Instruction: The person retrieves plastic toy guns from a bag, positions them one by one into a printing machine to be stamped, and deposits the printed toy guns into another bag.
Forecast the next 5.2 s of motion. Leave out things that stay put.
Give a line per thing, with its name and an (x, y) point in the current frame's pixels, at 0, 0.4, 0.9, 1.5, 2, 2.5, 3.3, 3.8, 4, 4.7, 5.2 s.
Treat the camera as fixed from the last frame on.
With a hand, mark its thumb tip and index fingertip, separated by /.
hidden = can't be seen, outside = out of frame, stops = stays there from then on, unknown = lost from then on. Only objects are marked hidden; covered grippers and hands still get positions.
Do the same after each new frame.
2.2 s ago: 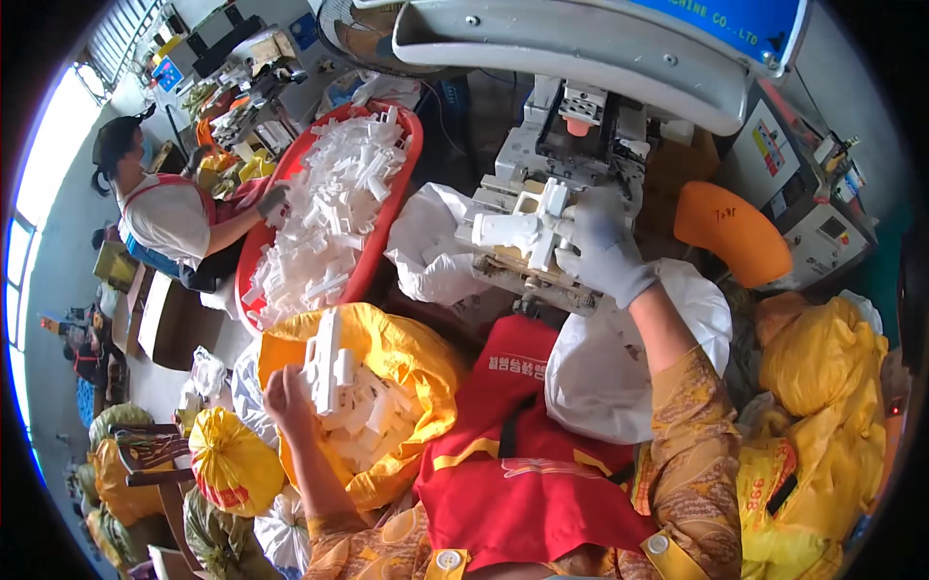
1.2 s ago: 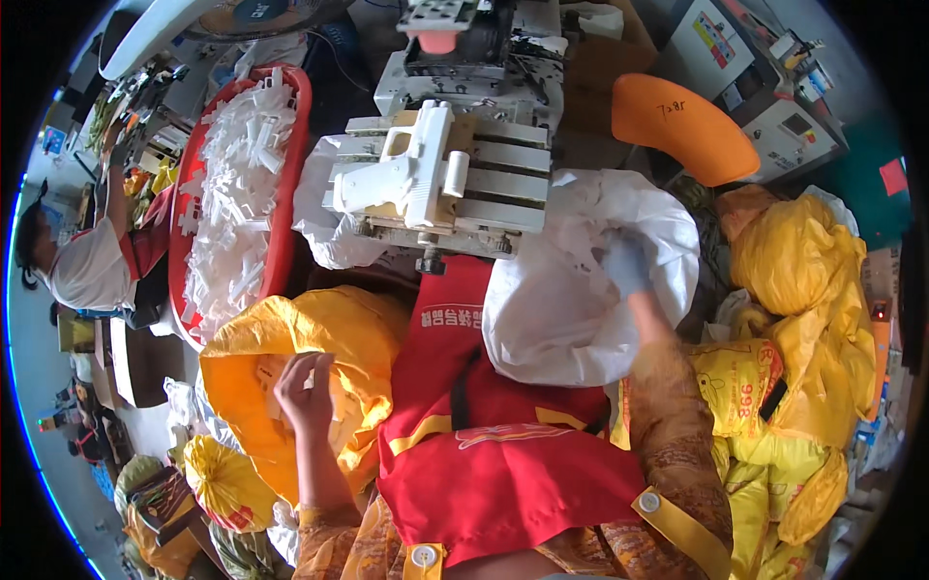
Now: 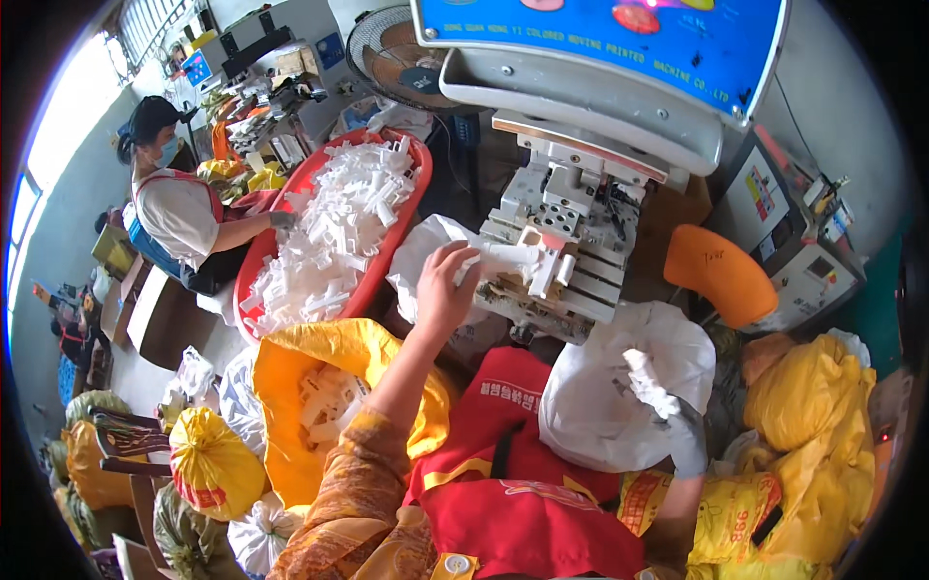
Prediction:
white plastic toy gun: (523, 260) (530, 247) (324, 390) (366, 411) hidden hidden hidden hidden hidden hidden hidden
white plastic toy gun: (649, 386) (659, 305) (533, 256) (533, 258) (533, 258) (533, 258) (533, 258) (491, 238) (382, 311) hidden hidden
white plastic toy gun: hidden hidden hidden hidden hidden (631, 361) (571, 390) (582, 255) (530, 247) (521, 258) (521, 258)
left hand: (477, 271)/(476, 258) (502, 227)/(493, 233) (293, 382)/(300, 388) (334, 382)/(332, 382) (367, 390)/(366, 389) (432, 391)/(434, 389) (513, 348)/(521, 338) (452, 225)/(442, 235) (338, 312)/(344, 311) (358, 377)/(361, 377) (578, 414)/(585, 420)
right hand: (668, 411)/(660, 400) (673, 349)/(668, 322) (563, 276)/(546, 250) (619, 371)/(619, 363) (614, 353)/(620, 343) (641, 374)/(646, 360) (596, 423)/(606, 385) (619, 294)/(620, 263) (565, 279)/(553, 248) (609, 360)/(617, 344) (628, 403)/(630, 389)

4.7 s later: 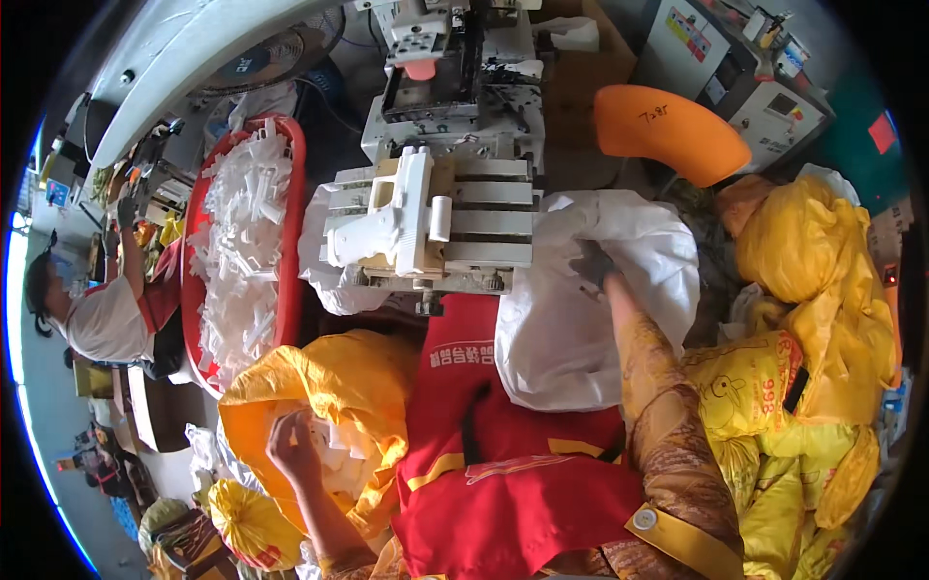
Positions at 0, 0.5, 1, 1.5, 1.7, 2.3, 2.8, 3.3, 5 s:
white plastic toy gun: (389, 222) (389, 222) (389, 222) (389, 222) (389, 222) (294, 258) hidden hidden hidden
white plastic toy gun: hidden hidden (512, 341) (506, 396) (510, 391) (423, 201) (389, 220) (389, 220) (369, 220)
left hand: (297, 418)/(301, 415) (538, 374)/(553, 370) (531, 359)/(543, 351) (507, 403)/(527, 387) (433, 348)/(433, 337) (247, 286)/(254, 293) (245, 439)/(251, 434) (363, 405)/(372, 403) (323, 217)/(319, 234)
right hand: (569, 266)/(573, 243) (603, 323)/(600, 307) (529, 426)/(526, 414) (559, 413)/(537, 388) (565, 409)/(554, 376) (487, 227)/(466, 183) (582, 257)/(566, 259) (623, 293)/(624, 262) (614, 265)/(596, 222)

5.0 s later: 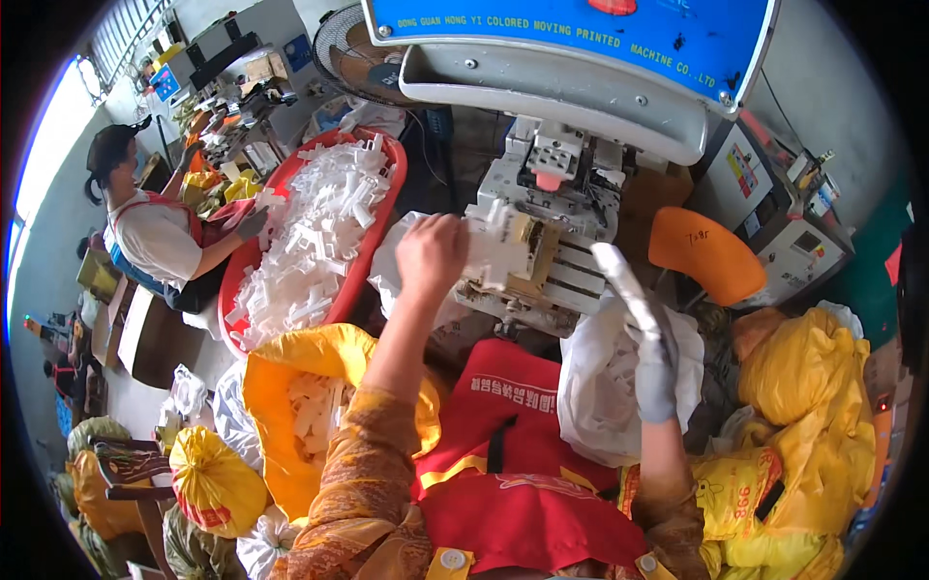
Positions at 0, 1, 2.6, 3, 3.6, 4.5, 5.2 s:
white plastic toy gun: (624, 287) (509, 254) stops
white plastic toy gun: hidden hidden hidden hidden hidden (533, 415) (530, 459)
left hand: (460, 229)/(450, 240) (285, 461)/(270, 460) (552, 383)/(569, 380) (563, 368)/(568, 359) (552, 367)/(552, 349) (517, 387)/(522, 377) (399, 297)/(403, 290)
right hand: (653, 323)/(645, 296) (391, 402)/(387, 396) (720, 359)/(742, 338) (633, 384)/(639, 373) (616, 365)/(621, 345) (570, 441)/(569, 406) (559, 486)/(551, 452)

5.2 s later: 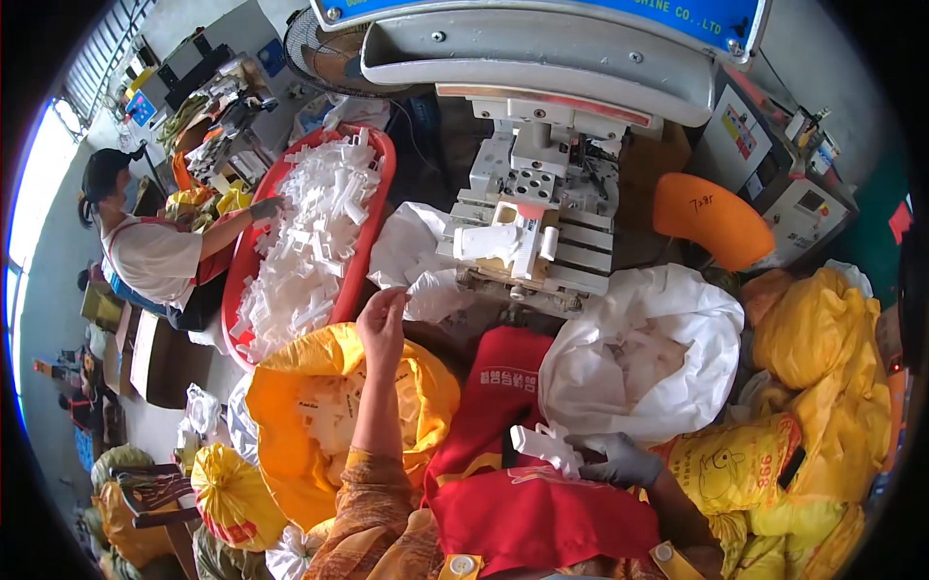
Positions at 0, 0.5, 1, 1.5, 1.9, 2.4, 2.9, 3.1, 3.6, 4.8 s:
white plastic toy gun: (505, 242) (499, 246) (498, 223) (335, 412) hidden hidden hidden hidden hidden hidden
white plastic toy gun: (549, 448) (600, 405) (666, 308) (507, 235) (505, 237) (505, 237) (505, 237) (505, 237) (505, 237) (327, 418)
white plastic toy gun: hidden hidden hidden hidden hidden (668, 362) (600, 356) (582, 389) (574, 388) (507, 232)
left hand: (398, 294)/(402, 287) (445, 251)/(447, 238) (466, 205)/(460, 216) (297, 410)/(298, 409) (454, 399)/(463, 386) (610, 380)/(605, 347) (579, 340)/(586, 327) (581, 370)/(590, 353) (503, 319)/(504, 310) (287, 407)/(291, 414)
right hand: (581, 474)/(570, 439) (621, 436)/(604, 416) (671, 352)/(661, 323) (557, 258)/(542, 228) (644, 370)/(646, 357) (681, 323)/(675, 318) (624, 409)/(626, 391) (614, 410)/(606, 382) (610, 413)/(610, 374) (545, 252)/(533, 222)

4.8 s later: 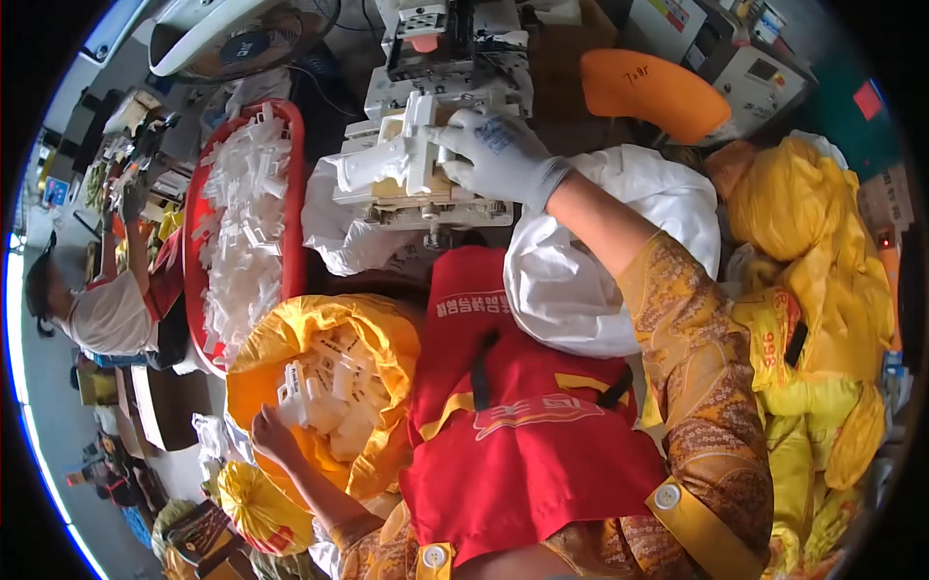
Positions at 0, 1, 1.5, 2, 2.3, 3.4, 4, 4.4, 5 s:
white plastic toy gun: (398, 154) (399, 160) (399, 160) (399, 160) (399, 160) (286, 306) hidden hidden hidden
white plastic toy gun: hidden hidden (644, 257) (581, 250) (568, 272) (402, 158) (396, 163) stops
left hand: (263, 405)/(271, 410) (367, 335)/(370, 336) (606, 323)/(605, 290) (577, 275)/(578, 255) (543, 273)/(545, 254) (243, 323)/(257, 325) (353, 317)/(354, 311) (459, 304)/(458, 301) (445, 297)/(443, 293)
right hand: (451, 161)/(428, 133) (618, 237)/(609, 226) (660, 238)/(667, 228) (586, 299)/(584, 279) (594, 313)/(603, 273) (446, 161)/(419, 138) (601, 233)/(603, 220) (591, 245)/(593, 246) (551, 276)/(556, 273)

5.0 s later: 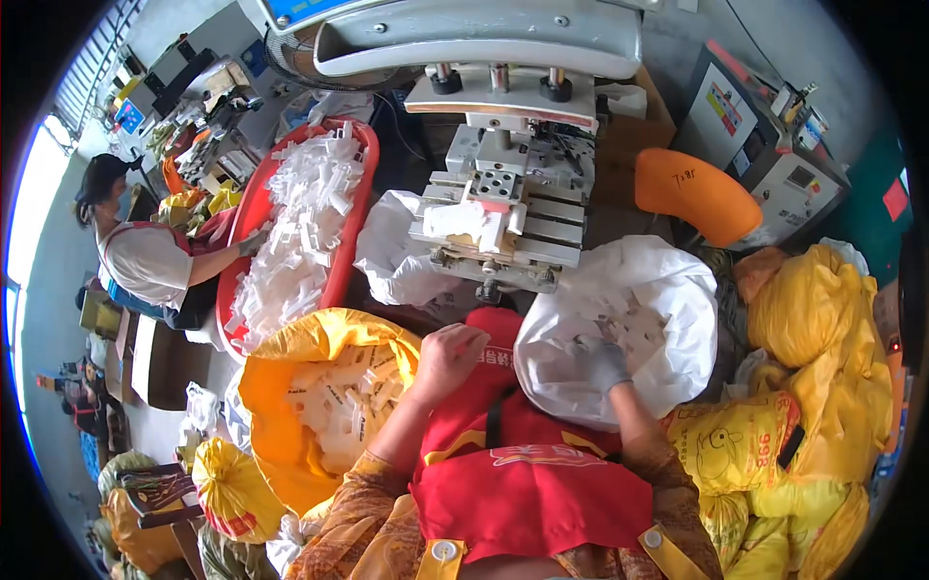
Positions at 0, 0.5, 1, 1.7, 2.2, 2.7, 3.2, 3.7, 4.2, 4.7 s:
white plastic toy gun: (470, 220) (481, 213) (356, 291) hidden hidden hidden hidden hidden hidden hidden
white plastic toy gun: hidden (644, 302) (481, 203) (477, 215) (477, 215) (477, 215) (477, 215) (477, 215) (458, 198) (322, 396)
white plastic toy gun: hidden hidden hidden hidden hidden hidden (624, 365) (574, 310) (577, 182) (477, 214)
left hand: (483, 342)/(482, 339) (452, 209)/(448, 203) (318, 288)/(323, 296) (292, 374)/(291, 373) (384, 356)/(387, 353) (522, 378)/(521, 375) (615, 348)/(611, 329) (539, 301)/(547, 288) (411, 182)/(409, 195) (266, 376)/(274, 382)
right hand: (574, 348)/(580, 346) (669, 346)/(664, 307) (523, 222)/(504, 190) (626, 287)/(618, 290) (636, 340)/(636, 332) (632, 349)/(632, 343) (625, 329)/(610, 317) (594, 352)/(607, 310) (594, 226)/(598, 192) (539, 241)/(525, 213)

